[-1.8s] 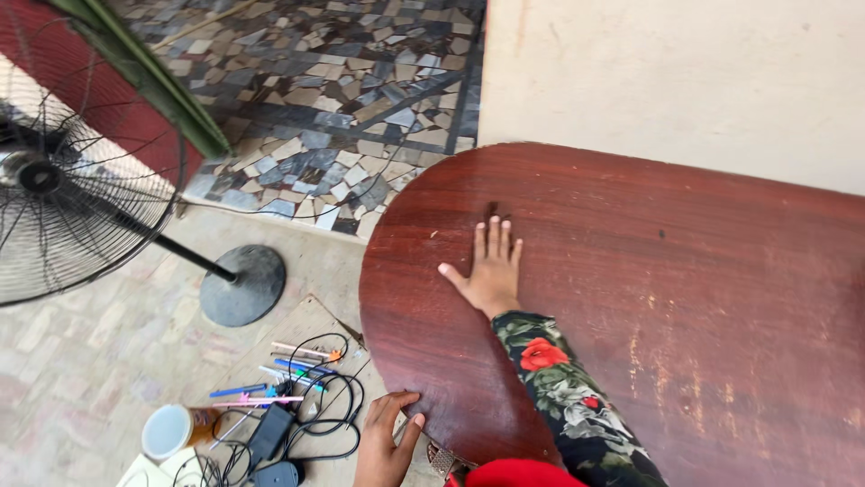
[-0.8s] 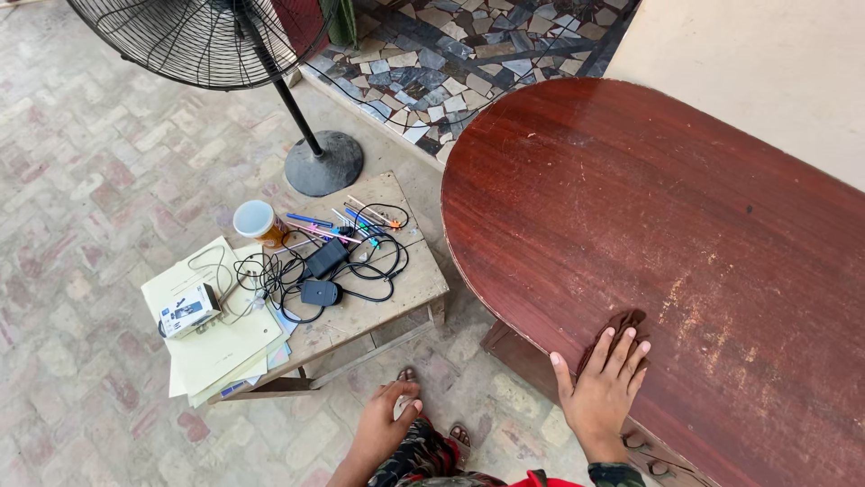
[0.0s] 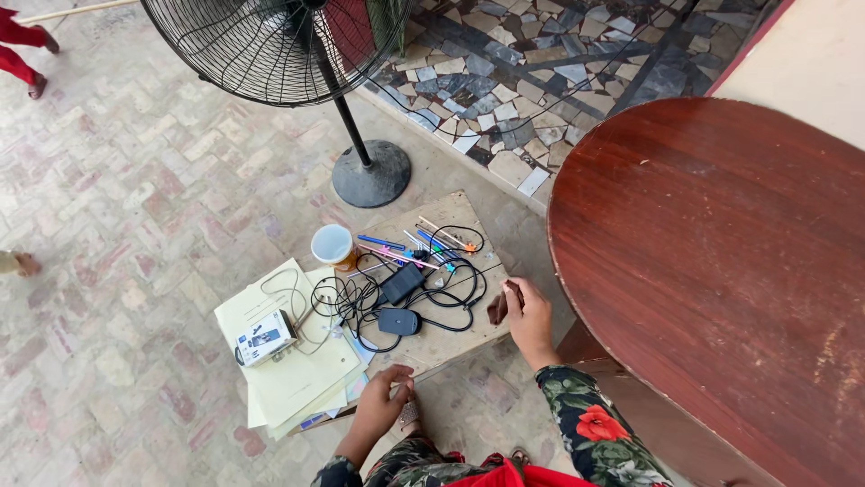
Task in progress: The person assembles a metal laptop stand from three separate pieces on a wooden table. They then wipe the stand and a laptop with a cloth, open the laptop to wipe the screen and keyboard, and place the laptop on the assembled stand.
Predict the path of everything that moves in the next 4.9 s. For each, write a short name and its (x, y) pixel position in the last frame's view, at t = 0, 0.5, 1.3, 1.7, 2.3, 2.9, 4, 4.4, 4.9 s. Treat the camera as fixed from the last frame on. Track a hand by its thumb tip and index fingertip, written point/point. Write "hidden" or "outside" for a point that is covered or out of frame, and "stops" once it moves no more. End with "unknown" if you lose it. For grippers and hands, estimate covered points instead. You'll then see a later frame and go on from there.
brown cloth: (501, 306) (454, 369) (406, 346) (450, 344) (434, 290) hidden hidden hidden hidden
orange plastic tub with white rim: (337, 249) (337, 249) (337, 249) (332, 235) (415, 323) (540, 410) (850, 467) (833, 394) outside
left hand: (410, 385)/(410, 371) (368, 321)/(372, 315) (361, 276)/(365, 272) (329, 251)/(335, 243) (404, 310)/(406, 304) (558, 362)/(538, 369) outside outside outside
right hand: (506, 286)/(503, 284) (441, 355)/(451, 364) (419, 335)/(416, 335) (460, 333)/(454, 324) (433, 304)/(440, 279) (569, 440)/(529, 383) outside/(837, 426) (848, 438)/(852, 377) outside

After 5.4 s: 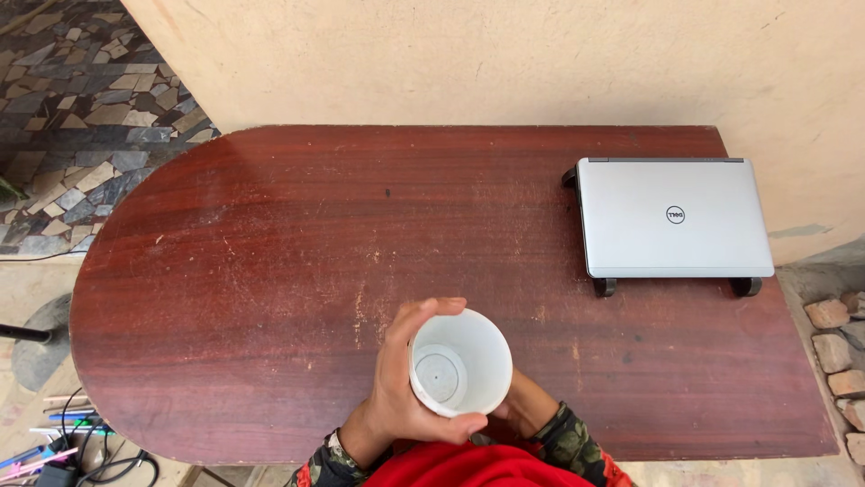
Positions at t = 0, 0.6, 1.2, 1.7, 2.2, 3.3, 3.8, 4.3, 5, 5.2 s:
orange plastic tub with white rim: (458, 363) (480, 386) (481, 354) (473, 350) (492, 377) (471, 381) (460, 356) (469, 343) (437, 334) (437, 332)
left hand: (484, 415)/(426, 294) (517, 456)/(465, 345) (501, 391)/(470, 307) (481, 360)/(455, 277) (453, 321)/(478, 313) (458, 369)/(489, 310) (431, 306)/(450, 284) (437, 313)/(451, 297) (415, 292)/(439, 277) (414, 287)/(432, 265)
right hand: (452, 340)/(428, 345) (467, 345)/(449, 334) (545, 332)/(540, 314) (508, 343)/(491, 317) (503, 471)/(460, 378) (490, 430)/(480, 373) (463, 429)/(443, 348) (461, 376)/(452, 331) (403, 391)/(401, 353) (406, 379)/(393, 351)

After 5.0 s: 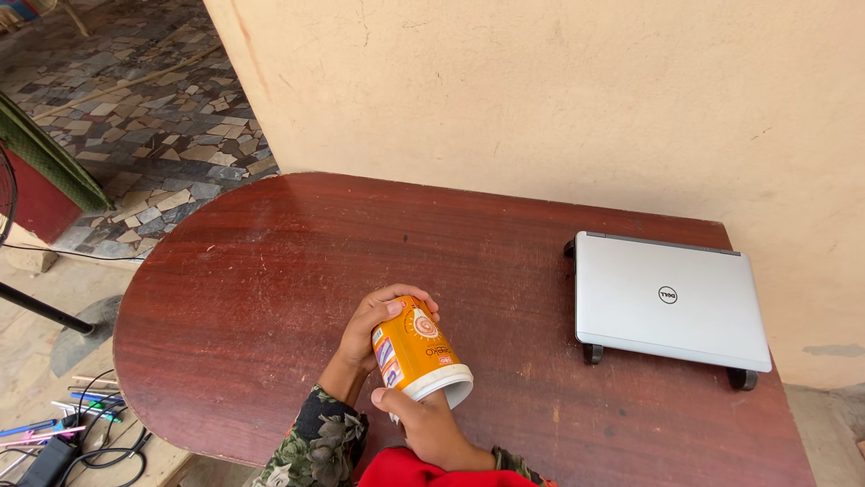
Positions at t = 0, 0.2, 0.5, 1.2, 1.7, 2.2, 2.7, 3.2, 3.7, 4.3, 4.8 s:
brown cloth: hidden hidden hidden hidden hidden hidden hidden (265, 235) (313, 282) (228, 362) (117, 463)
orange plastic tub with white rim: (419, 354) (421, 355) (405, 332) (375, 337) (308, 322) (220, 334) (221, 321) (271, 258) (273, 256) (287, 247) (287, 247)
left hand: (401, 307)/(426, 300) (403, 305)/(425, 291) (358, 291)/(394, 273) (346, 316)/(344, 292) (254, 321)/(262, 297) (157, 311)/(188, 313) (138, 314)/(197, 308) (254, 278)/(232, 227) (259, 280)/(220, 231) (185, 361)/(178, 325) (83, 479)/(102, 448)
right hand: (381, 405)/(388, 371) (387, 398)/(381, 369) (373, 388)/(377, 331) (378, 337)/(374, 321) (303, 286)/(309, 295) (213, 286)/(216, 316) (208, 256)/(216, 280) (280, 224)/(280, 235) (317, 285)/(319, 280) (233, 358)/(233, 356) (134, 427)/(125, 444)

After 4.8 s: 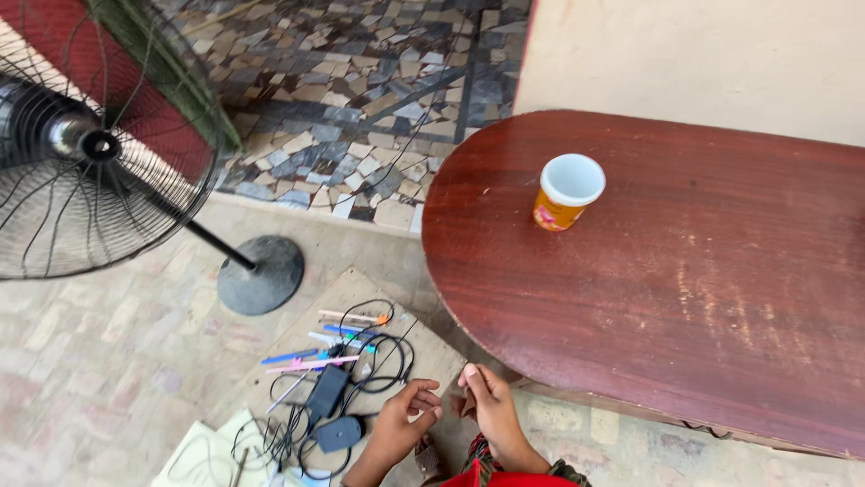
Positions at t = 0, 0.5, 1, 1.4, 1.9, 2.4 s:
brown cloth: (465, 402) (450, 429) (387, 404) hidden hidden hidden
black power adapter with cable: (327, 391) (327, 391) (327, 391) (327, 391) (296, 358) (284, 343)
left hand: (437, 415)/(436, 387) (421, 480)/(415, 460) outside/(327, 472) (261, 434)/(263, 421) (272, 407)/(274, 398) (256, 399)/(258, 385)
right hand: (471, 369)/(463, 385) (436, 437)/(437, 423) (369, 410)/(372, 410) (331, 356)/(337, 353) (299, 350)/(317, 350) (302, 348)/(312, 336)

